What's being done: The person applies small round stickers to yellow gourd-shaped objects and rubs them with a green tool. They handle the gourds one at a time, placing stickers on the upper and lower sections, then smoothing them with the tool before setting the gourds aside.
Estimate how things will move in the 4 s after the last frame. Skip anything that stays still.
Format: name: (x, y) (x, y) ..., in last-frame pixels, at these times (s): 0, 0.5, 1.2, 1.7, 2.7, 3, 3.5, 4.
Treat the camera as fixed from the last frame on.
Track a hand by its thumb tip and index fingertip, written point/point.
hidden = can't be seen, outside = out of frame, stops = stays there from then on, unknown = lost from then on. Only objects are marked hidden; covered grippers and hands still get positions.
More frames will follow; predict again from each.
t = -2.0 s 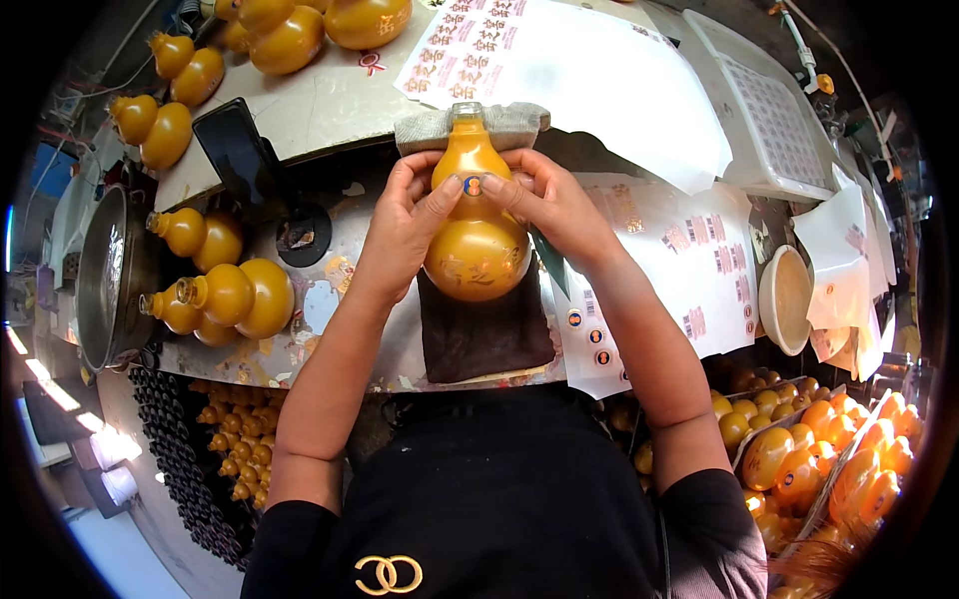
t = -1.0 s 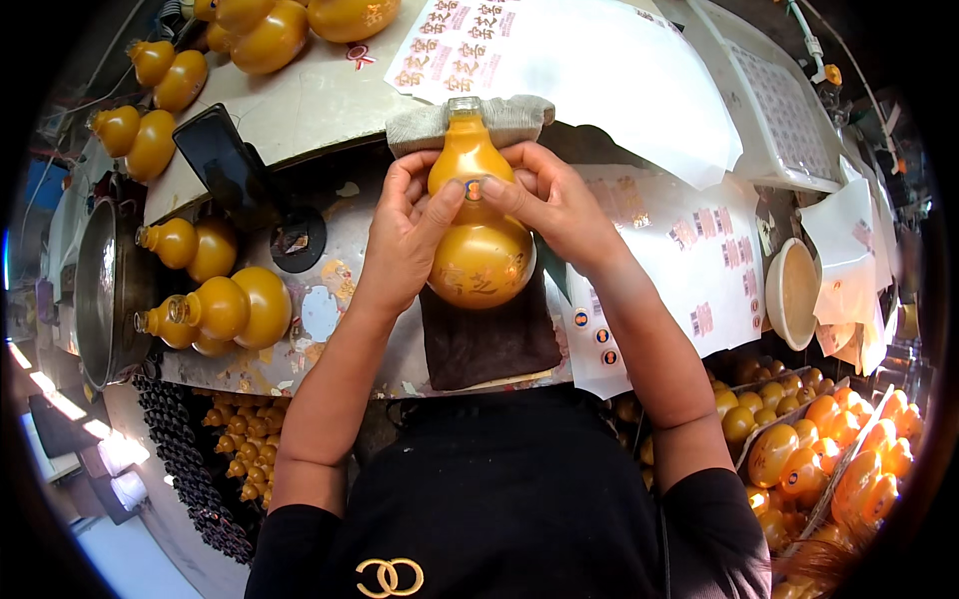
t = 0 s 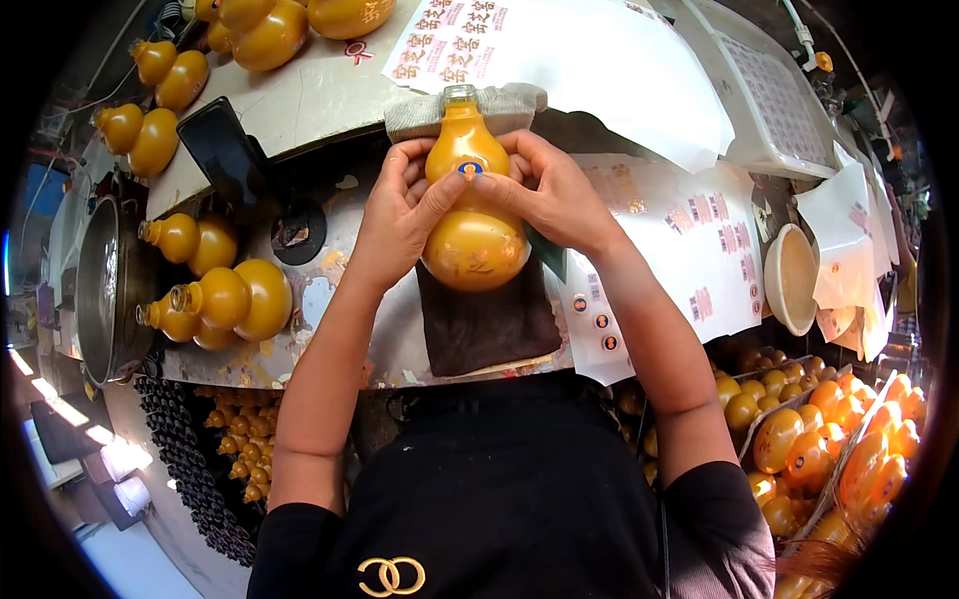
yellow gourd-shaped bottle: (472, 202) (471, 203) (472, 204) (476, 198) (470, 194) (471, 204) (499, 234) (463, 242)
green plastic scraper: (550, 253) (543, 251) (542, 247) (550, 183) (476, 223) (484, 135) (598, 194) (624, 227)
left hand: (461, 173)/(441, 146) (449, 151)/(443, 146) (447, 140)/(446, 148) (473, 178)/(446, 148) (411, 151)/(445, 144) (405, 155)/(445, 150) (525, 203)/(504, 142) (418, 213)/(390, 158)
right hand: (476, 182)/(489, 164) (484, 148)/(486, 157) (471, 145)/(491, 173) (576, 131)/(542, 148) (511, 244)/(494, 229) (495, 136)/(494, 112) (597, 124)/(583, 160) (632, 171)/(621, 207)

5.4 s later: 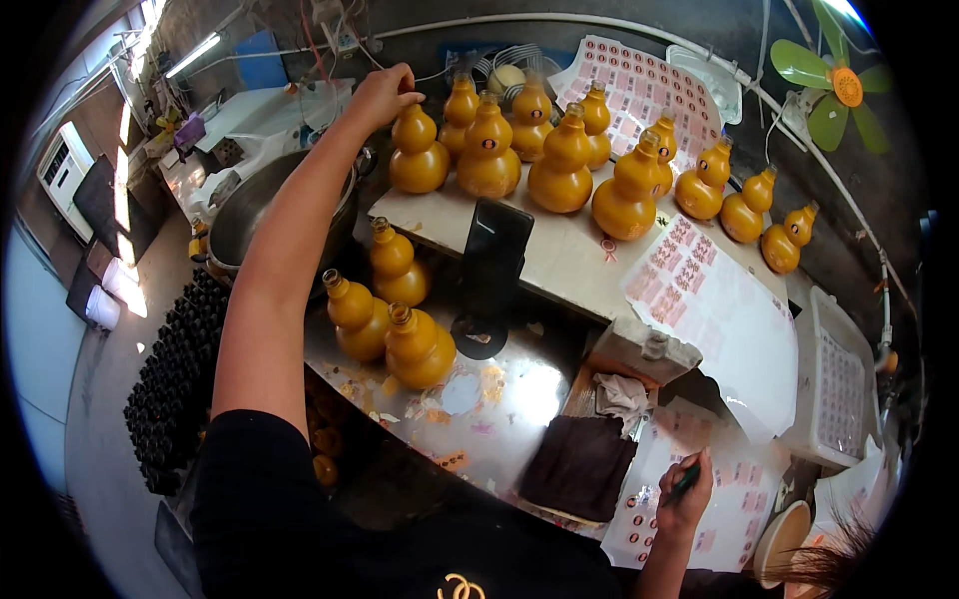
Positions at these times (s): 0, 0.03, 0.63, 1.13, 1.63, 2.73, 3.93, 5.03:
yellow gourd-shaped bottle: (418, 150) (419, 150) (308, 127) (269, 206) (263, 211) (464, 359) (606, 402) (611, 402)
green plastic scraper: (683, 484) (682, 484) (670, 488) (659, 492) (657, 496) (595, 533) (672, 575) (669, 562)
clear barcode decal: hidden hidden hidden hidden hidden hidden (702, 540) (693, 511)
left hand: (420, 97)/(411, 88) (419, 100)/(410, 92) (296, 66)/(285, 82) (256, 194)/(258, 187) (267, 208)/(266, 204) (446, 222)/(444, 222) (583, 443)/(615, 397) (579, 456)/(613, 410)
right hand: (710, 451)/(691, 468) (710, 451)/(692, 468) (696, 457)/(677, 476) (686, 456)/(669, 478) (687, 462)/(668, 481) (594, 485)/(612, 444) (714, 553)/(723, 543) (697, 521)/(695, 523)

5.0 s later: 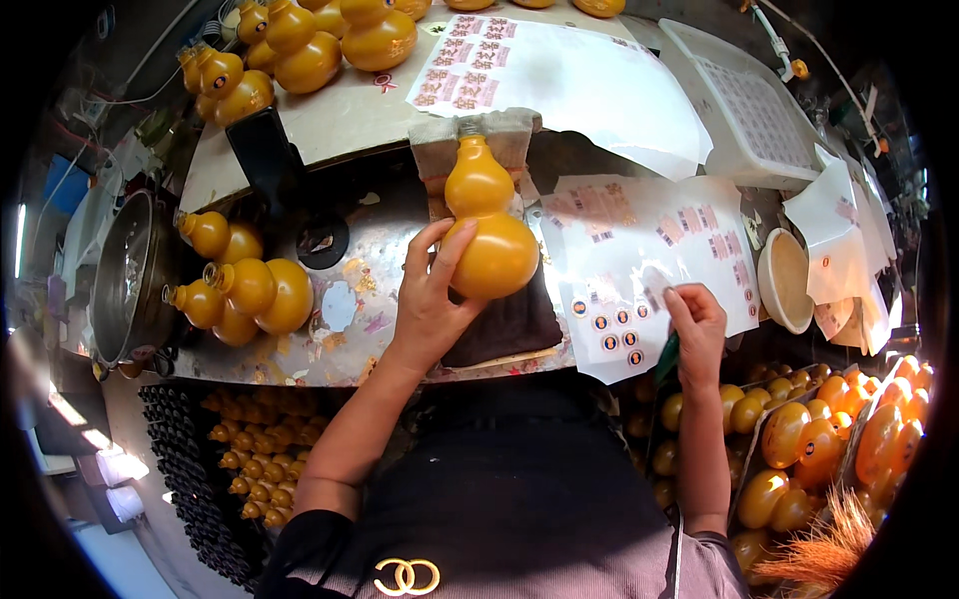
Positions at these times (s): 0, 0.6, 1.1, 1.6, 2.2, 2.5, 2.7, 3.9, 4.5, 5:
green plastic scraper: (668, 355) (618, 337) (607, 343) (578, 349) (554, 321) (567, 321) (562, 323) (560, 323) (558, 335) (559, 267)
clear barcode decal: (656, 288) (589, 267) (555, 270) (507, 293) (496, 270) (494, 261) stops
left hand: (485, 294)/(472, 225) (480, 288)/(487, 221) (501, 290)/(445, 206) (498, 289)/(441, 209) (487, 269)/(450, 210) (479, 260)/(451, 209) (479, 261)/(450, 210) (477, 269)/(452, 213) (483, 277)/(454, 211) (477, 269)/(450, 212)
right hand: (668, 296)/(668, 299) (603, 271)/(605, 277) (572, 269)/(577, 274) (517, 294)/(521, 297) (509, 254)/(519, 243) (516, 248)/(525, 223) (510, 251)/(527, 221) (517, 253)/(523, 225) (507, 270)/(524, 223) (566, 258)/(557, 245)

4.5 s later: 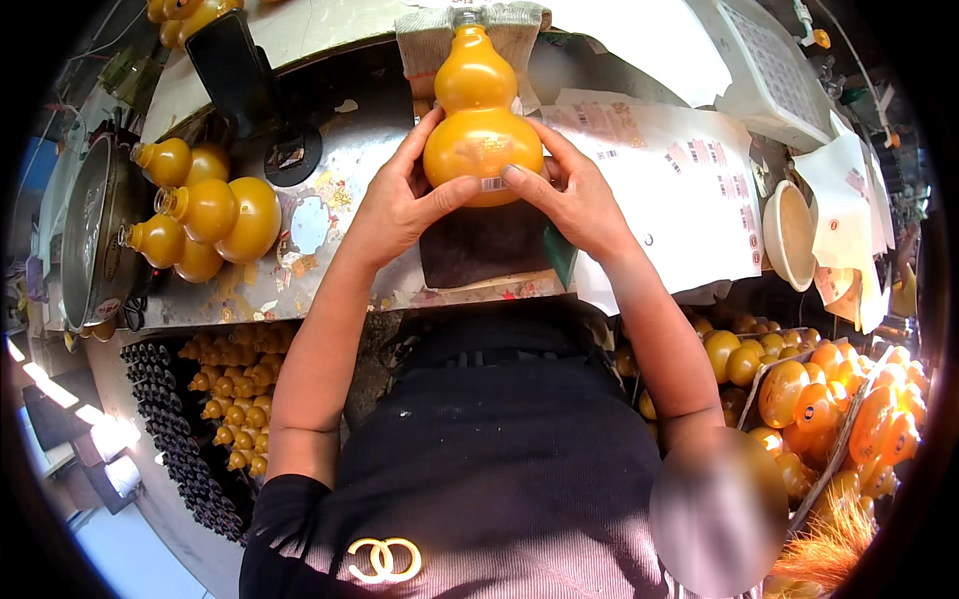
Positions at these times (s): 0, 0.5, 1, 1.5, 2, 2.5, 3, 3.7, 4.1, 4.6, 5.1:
green plastic scraper: (560, 255) (566, 176) (540, 203) (449, 230) (557, 237) (561, 233) (560, 233) (566, 232) (561, 230) (585, 166) (575, 176)
left hand: (478, 180)/(444, 112) (471, 172)/(439, 113) (473, 175)/(443, 117) (446, 149)/(446, 118) (493, 152)/(441, 97) (476, 139)/(447, 102) (488, 128)/(448, 91) (456, 128)/(442, 105) (474, 125)/(444, 97) (459, 129)/(436, 100) (446, 132)/(440, 102)
right hand: (505, 176)/(523, 130) (576, 164)/(564, 152) (541, 202)/(559, 188) (479, 243)/(462, 219) (513, 159)/(548, 125) (515, 139)/(521, 138) (518, 136)/(516, 143) (528, 130)/(515, 138) (515, 130)/(510, 137) (593, 132)/(568, 127) (567, 169)/(593, 153)

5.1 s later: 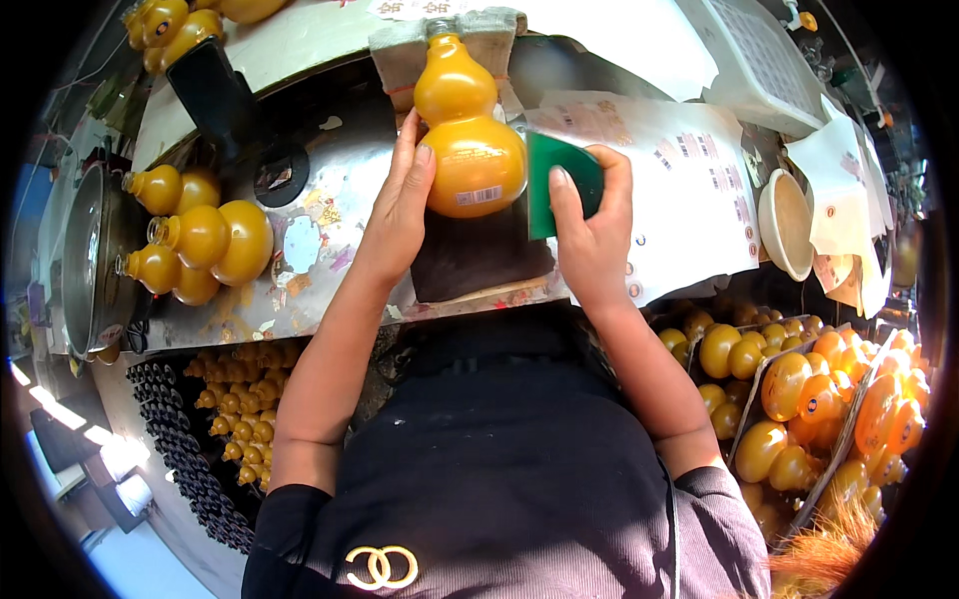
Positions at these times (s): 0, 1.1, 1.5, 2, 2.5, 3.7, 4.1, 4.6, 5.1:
yellow gourd-shaped bottle: (465, 127) (465, 129) (467, 128) (464, 125) (461, 125) (466, 131) (469, 138) (469, 141) (449, 148)
green plastic scraper: (560, 183) (485, 128) (497, 182) (490, 219) (490, 240) (589, 235) (532, 13) (669, 99) (761, 87)
clear barcode decal: (475, 181) (480, 185) (470, 157) (469, 176) (464, 176) hidden hidden hidden hidden
left hand: (427, 146)/(422, 114) (423, 142)/(432, 120) (417, 142)/(430, 119) (414, 139)/(427, 118) (405, 138)/(423, 117) (467, 222)/(444, 142) (472, 221)/(439, 143) (471, 222)/(437, 144) (460, 222)/(417, 152)
right hand: (551, 176)/(577, 157) (475, 121)/(480, 85) (523, 208)/(508, 197) (516, 257)/(494, 243) (514, 261)/(493, 249) (551, 145)/(540, 118) outside (649, 32)/(632, 21) (759, 65)/(760, 70)

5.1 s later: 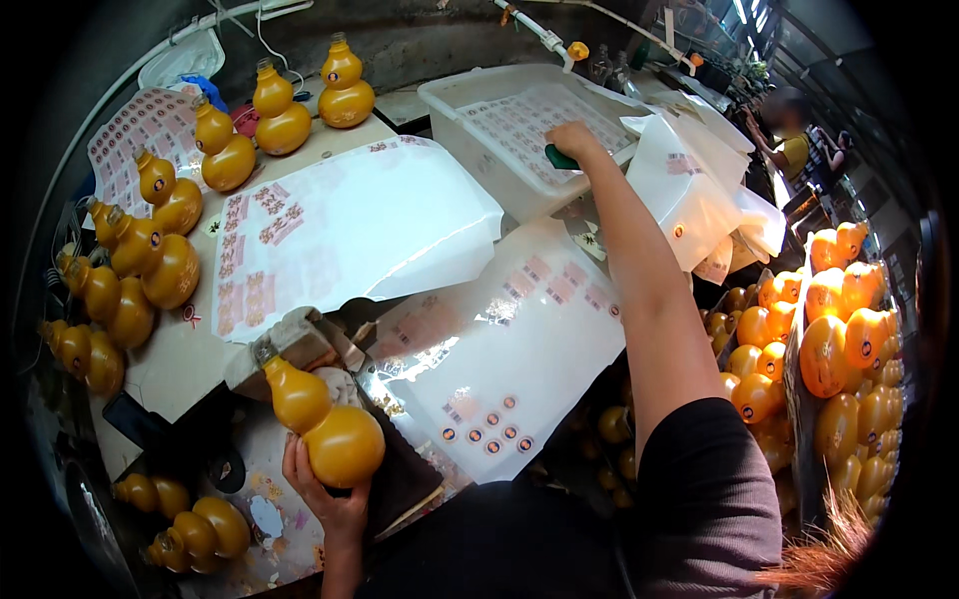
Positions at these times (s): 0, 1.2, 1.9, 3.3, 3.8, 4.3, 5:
green plastic scraper: (560, 157) (474, 323) (465, 415) (441, 457) (441, 462) (437, 459) (434, 458)
clear decal with gold characters: hidden (425, 258) (374, 367) (337, 438) (340, 438) (338, 435) (334, 433)
left hand: (362, 467)/(301, 443) (368, 463)/(308, 433) (361, 473)/(291, 427) (334, 467)/(295, 417) (338, 468)/(297, 418) (334, 465)/(297, 417) (329, 463)/(298, 416)
right hand: (548, 139)/(552, 140) (438, 266)/(447, 290) (395, 374)/(406, 373) (362, 443)/(359, 390) stops

